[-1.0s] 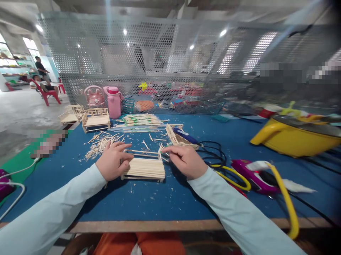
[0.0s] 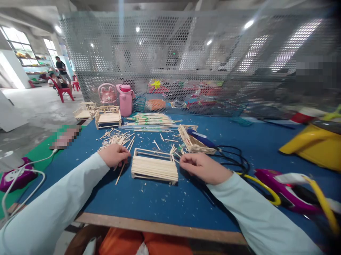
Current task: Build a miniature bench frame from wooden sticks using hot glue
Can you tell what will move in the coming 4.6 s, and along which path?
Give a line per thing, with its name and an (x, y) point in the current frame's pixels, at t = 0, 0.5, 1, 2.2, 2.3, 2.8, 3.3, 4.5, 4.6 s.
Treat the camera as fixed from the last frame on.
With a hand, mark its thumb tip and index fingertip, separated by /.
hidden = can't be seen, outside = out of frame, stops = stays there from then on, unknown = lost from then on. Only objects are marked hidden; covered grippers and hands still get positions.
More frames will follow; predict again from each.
wooden stick bench frame: (155, 166) (154, 155) (156, 156) (159, 157) (158, 158) (154, 160) stops
left hand: (128, 156)/(131, 158) (140, 165)/(137, 156) (141, 163)/(136, 155) (142, 163)/(136, 149) (141, 161)/(132, 145) (148, 165)/(147, 154) (142, 152)/(139, 140) (123, 157)/(124, 147) (122, 156)/(123, 149)
right hand: (179, 164)/(183, 170) (175, 171)/(176, 163) (178, 158)/(177, 160) (178, 155)/(176, 153) (179, 153)/(181, 152) (167, 162)/(166, 153) (167, 161)/(167, 151) (176, 152)/(175, 152) (176, 152)/(176, 151)

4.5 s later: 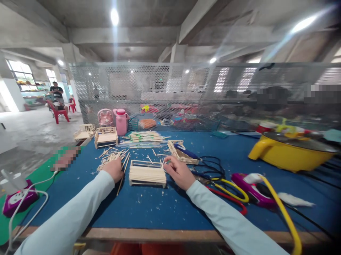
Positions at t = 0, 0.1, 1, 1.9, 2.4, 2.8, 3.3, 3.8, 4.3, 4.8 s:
long wooden stick: hidden hidden (147, 158) (148, 154) (147, 166) (147, 166) (148, 167) (147, 166) (147, 165) (157, 167)
left hand: (120, 172)/(121, 163) (120, 172)/(121, 165) (129, 148)/(133, 153) (131, 156)/(128, 147) (130, 163)/(129, 157) (133, 164)/(130, 159) (133, 165)/(129, 159) (133, 165)/(129, 158) (136, 152)/(140, 150) (155, 166)/(157, 167)
right hand: (164, 164)/(164, 164) (164, 163)/(165, 163) (167, 162)/(163, 162) (167, 161)/(164, 162) (165, 165)/(165, 169) (164, 167)/(164, 171) (166, 169)/(166, 172) (165, 168)/(164, 171) (164, 167)/(164, 170) (160, 166)/(157, 165)

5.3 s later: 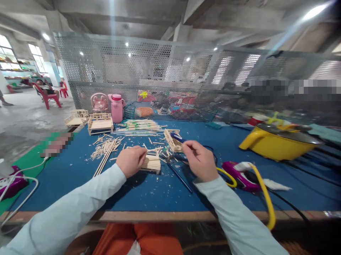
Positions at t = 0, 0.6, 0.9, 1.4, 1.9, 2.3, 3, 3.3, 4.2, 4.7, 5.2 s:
long wooden stick: (152, 150) (165, 168) (165, 170) (167, 172) (147, 137) (141, 135) (145, 141) (147, 143) (144, 148) (143, 150) (140, 149)
blue-handled cutting pliers: (175, 170) (185, 160) (178, 146) (176, 142) (184, 127) (156, 152) (155, 157) (161, 156) hidden hidden hidden
left hand: (145, 154)/(146, 155) (153, 170)/(157, 171) (156, 172)/(159, 179) (159, 170)/(160, 178) (146, 145)/(147, 152) (140, 141)/(141, 147) (144, 146)/(143, 157) (148, 147)/(148, 157) (149, 158)/(156, 149) (121, 144)/(122, 144) (130, 149)/(128, 146)
right hand: (183, 146)/(181, 147) (197, 163)/(197, 163) (189, 163)/(192, 174) (176, 161)/(180, 167) (173, 153)/(173, 125) (170, 167)/(153, 147) (166, 167)/(156, 148) (172, 166)/(161, 146) (153, 159)/(150, 159) (157, 153)/(155, 156) (154, 154)/(152, 158)

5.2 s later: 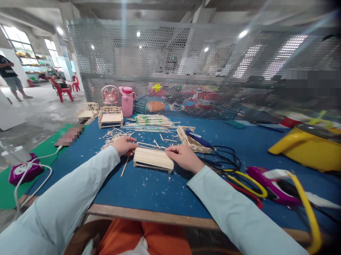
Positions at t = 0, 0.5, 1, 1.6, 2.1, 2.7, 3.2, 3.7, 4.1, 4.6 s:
left hand: (140, 145)/(138, 142) (142, 146)/(137, 142) (140, 146)/(136, 142) (137, 138)/(138, 139) (143, 146)/(138, 139) (142, 147)/(137, 138) stops
right hand: (167, 152)/(164, 155) (178, 152)/(170, 151) (174, 155)/(168, 154) (178, 150)/(170, 142) (172, 154)/(171, 140) (176, 159)/(178, 140) (176, 158)/(177, 140) (174, 152)/(175, 140) stops

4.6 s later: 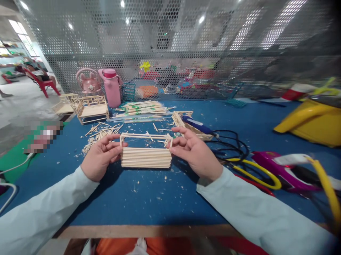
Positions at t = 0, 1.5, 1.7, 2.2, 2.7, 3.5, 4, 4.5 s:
wooden stick bench frame: (146, 152) (152, 167) stops
long wooden stick: (146, 137) (157, 150) (158, 150) (156, 150) (150, 134) hidden hidden (131, 200)
blue hot glue gun: (198, 125) (198, 125) (198, 125) (196, 126) (197, 120) (206, 141) (203, 142) (183, 125)
left hand: (125, 147)/(120, 137) (149, 153)/(147, 160) (148, 154)/(147, 160) (149, 155)/(149, 161) (141, 140)/(144, 145) unknown
right hand: (170, 147)/(172, 130) (166, 154)/(166, 138) (174, 158)/(172, 144) (202, 135)/(194, 124) (189, 124)/(194, 131) (213, 147)/(212, 156) (208, 146)/(206, 156) (186, 131)/(201, 147)

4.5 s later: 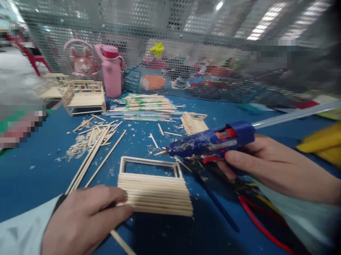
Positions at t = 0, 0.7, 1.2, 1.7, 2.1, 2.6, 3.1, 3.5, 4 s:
long wooden stick: (123, 244) (122, 241) (132, 245) (164, 171) (171, 176) (152, 169) (149, 171) (153, 174) (154, 176)
blue hot glue gun: (213, 143) (148, 154) (220, 125) (212, 125) (229, 142) stops
left hand: (117, 216)/(132, 209) (125, 206)/(131, 205) (121, 230)/(135, 208) (125, 193)/(150, 170) (139, 176)/(160, 165) (113, 146)/(115, 141) (108, 160)/(126, 156) (116, 174)/(132, 171) (117, 176)/(133, 169)
right hand: (219, 155)/(231, 176) (155, 160)/(160, 166) (213, 135)/(216, 139) (215, 134)/(213, 123) (216, 154)/(205, 142) (187, 171)/(179, 173) (177, 174)/(172, 175) (190, 173)/(174, 171) (193, 180)/(179, 178)

